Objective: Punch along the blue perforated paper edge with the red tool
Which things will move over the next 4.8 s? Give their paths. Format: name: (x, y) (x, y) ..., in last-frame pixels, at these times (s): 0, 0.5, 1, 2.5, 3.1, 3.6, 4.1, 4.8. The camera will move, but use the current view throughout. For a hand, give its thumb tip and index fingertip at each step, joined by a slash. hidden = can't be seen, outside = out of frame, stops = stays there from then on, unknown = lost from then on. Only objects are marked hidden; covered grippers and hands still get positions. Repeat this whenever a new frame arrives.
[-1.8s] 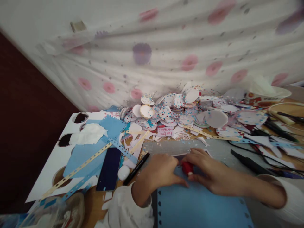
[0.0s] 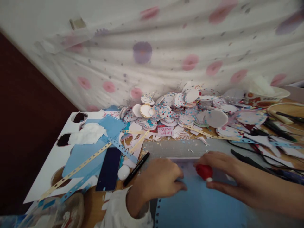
small red paper punch: (204, 172) (200, 175) (197, 177) (193, 174) (196, 177) (196, 178) (195, 173) (197, 177)
blue perforated paper sheet: (200, 204) (200, 205) (200, 207) (199, 209) (199, 209) (203, 215) hidden hidden
left hand: (186, 191)/(177, 187) (185, 186)/(178, 188) (186, 184)/(180, 186) (194, 192)/(182, 182) (188, 189)/(181, 183) (209, 203)/(190, 176) unknown
right hand: (205, 182)/(202, 177) (200, 186)/(193, 177) (198, 187)/(196, 183) (193, 183)/(194, 181) (198, 185)/(197, 184) (200, 186)/(195, 185) (197, 182)/(199, 181) (200, 184)/(196, 182)

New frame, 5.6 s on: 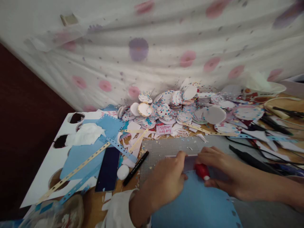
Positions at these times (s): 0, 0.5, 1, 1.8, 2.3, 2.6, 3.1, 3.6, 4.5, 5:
small red paper punch: (202, 171) (201, 174) (199, 173) (203, 175) (205, 170) (206, 167) (214, 169) (224, 174) (209, 168) (194, 173)
blue perforated paper sheet: (196, 204) (200, 212) (200, 211) (198, 212) (193, 196) (188, 193) (190, 212) (191, 222) (141, 192) (130, 184)
left hand: (186, 178)/(186, 158) (211, 201)/(199, 161) (210, 188)/(198, 160) (217, 201)/(201, 158) (197, 184)/(190, 167) (178, 182)/(181, 183) (177, 216)/(183, 214) outside (123, 159)/(129, 151) (206, 179)/(195, 170)

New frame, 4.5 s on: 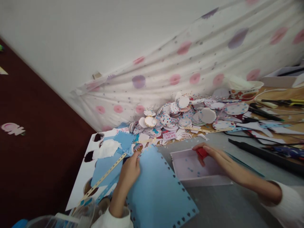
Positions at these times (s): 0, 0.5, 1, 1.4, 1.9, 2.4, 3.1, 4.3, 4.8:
small red paper punch: (202, 153) (191, 160) (184, 158) stops
blue perforated paper sheet: (158, 193) (147, 189) stops
teal tweezers: (245, 165) (245, 165) (230, 157) (208, 137) (207, 152) (204, 155) (204, 155) (205, 154) (207, 148)
left hand: (139, 159)/(143, 154) (198, 158)/(193, 157) (191, 161)/(186, 152) (190, 163)/(184, 154) (191, 163)/(185, 154) (192, 163)/(186, 153) (191, 162)/(186, 152) (189, 162)/(185, 151) (190, 162)/(184, 153)
right hand: (204, 147)/(197, 156) (196, 165)/(192, 152) (237, 161)/(240, 164) (205, 139)/(201, 138) (201, 156)/(197, 153) (200, 158)/(193, 153) (201, 158)/(194, 155) (201, 154)/(198, 159) (205, 147)/(201, 151)

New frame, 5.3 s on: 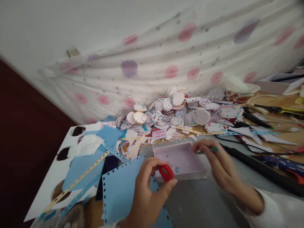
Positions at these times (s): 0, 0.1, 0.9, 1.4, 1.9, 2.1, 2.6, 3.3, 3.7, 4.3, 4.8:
small red paper punch: (166, 173) (170, 188) (193, 187) (205, 154) stops
blue perforated paper sheet: (128, 195) (128, 195) (128, 195) (137, 202) outside (177, 220) (204, 219) (199, 211) (199, 210) (199, 209) (184, 210)
teal tweezers: (209, 150) (223, 156) (228, 166) stops
left hand: (172, 178)/(166, 166) (176, 195)/(168, 179) (169, 192)/(163, 175) (123, 173)/(127, 164) (115, 191)/(119, 195) (149, 184)/(152, 184) (175, 181)/(182, 183) (187, 204)/(183, 185) (201, 211)/(187, 180) (183, 224)/(172, 183) (176, 196)/(169, 171)
right hand: (204, 149)/(199, 154) (212, 157)/(209, 158) (195, 192)/(189, 183) (204, 158)/(200, 154) (231, 178)/(220, 168) (252, 178)/(236, 168) (197, 180)/(193, 183) (205, 194)/(192, 182) (203, 201)/(188, 181) (223, 210)/(209, 181) (202, 210)/(212, 189)

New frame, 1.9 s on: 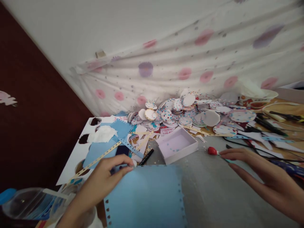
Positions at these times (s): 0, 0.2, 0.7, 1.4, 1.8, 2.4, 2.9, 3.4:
blue perforated paper sheet: (145, 198) (181, 199) (205, 208) (200, 200) (200, 200) (201, 200) (186, 198) (173, 203)
long black craft knife: (252, 158) (252, 158) (252, 158) (252, 158) (252, 158) (252, 158) (252, 158) (262, 168)
left hand: (133, 164)/(135, 168) (158, 165)/(161, 166) (180, 171)/(187, 174) (190, 191)/(187, 175) (202, 199)/(191, 172) (185, 207)/(177, 173) (180, 183)/(175, 162) (179, 215)/(179, 181)
right hand: (232, 167)/(223, 159) (251, 166)/(238, 159) (201, 172)/(197, 175) (208, 183)/(196, 174) (205, 191)/(192, 171) (223, 200)/(212, 174) (204, 198)/(214, 180) (279, 174)/(275, 167)

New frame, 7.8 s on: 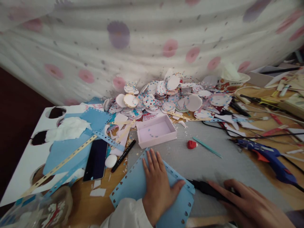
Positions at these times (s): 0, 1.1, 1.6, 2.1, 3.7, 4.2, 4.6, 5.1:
blue perforated paper sheet: (152, 190) (150, 185) (149, 185) (148, 176) (164, 195) (205, 184) (208, 180) (197, 195)
shallow pale pink box: (156, 131) (156, 131) (156, 131) (156, 131) (156, 131) (156, 131) (156, 131) (168, 153)
long black craft knife: (213, 192) hidden (180, 166) (164, 151) (236, 150) stops
left hand: (183, 179)/(158, 153) (183, 197)/(174, 174) (182, 196)/(173, 174) (174, 180)/(172, 175) unknown

